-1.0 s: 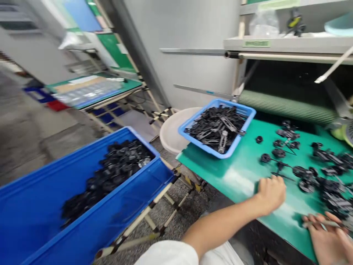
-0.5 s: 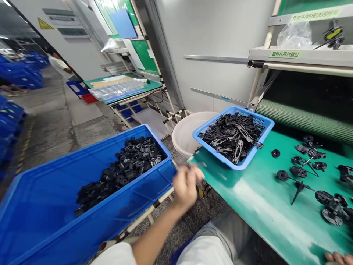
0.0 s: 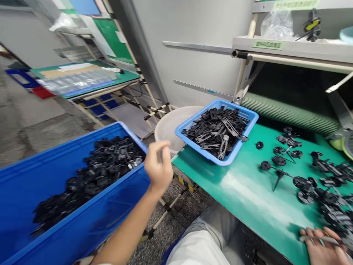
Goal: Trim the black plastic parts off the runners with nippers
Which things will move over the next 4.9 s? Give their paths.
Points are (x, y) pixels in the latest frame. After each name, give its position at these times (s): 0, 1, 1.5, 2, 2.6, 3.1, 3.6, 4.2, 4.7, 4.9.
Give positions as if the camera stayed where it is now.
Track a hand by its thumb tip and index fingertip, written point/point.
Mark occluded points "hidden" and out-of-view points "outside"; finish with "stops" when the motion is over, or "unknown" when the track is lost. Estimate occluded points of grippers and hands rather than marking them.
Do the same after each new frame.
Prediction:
metal nippers: (319, 239) (335, 237) (336, 236) (332, 236) (337, 237) (334, 236) (334, 238) (322, 260) outside (322, 263)
black plastic runner with parts: (279, 174) (284, 200) (274, 198) (267, 183) (302, 195) (294, 196) (278, 191) stops
black plastic bracket: hidden (271, 185) (265, 183) (245, 189) (272, 193) (264, 195) (248, 166) (306, 224) (310, 232) (313, 235)
black plastic bracket: hidden (306, 211) (289, 208) (278, 190) (282, 179) (271, 183) (278, 199) (292, 234) (295, 240) (297, 241)
left hand: (170, 153)/(173, 147) (282, 183)/(274, 186) (269, 182)/(260, 183) (256, 185)/(250, 186) (280, 183)/(283, 191) (273, 181)/(265, 186) (250, 166)/(246, 165) (309, 220)/(299, 236) (310, 227)/(301, 242) (311, 226)/(305, 244)
right hand: (338, 246)/(325, 230) (345, 243)/(332, 229) (345, 243)/(333, 228) (346, 244)/(334, 229) (345, 245)/(333, 229) (344, 245)/(332, 228) (343, 245)/(331, 229) (317, 261)/(320, 236) outside/(319, 240) outside/(319, 238)

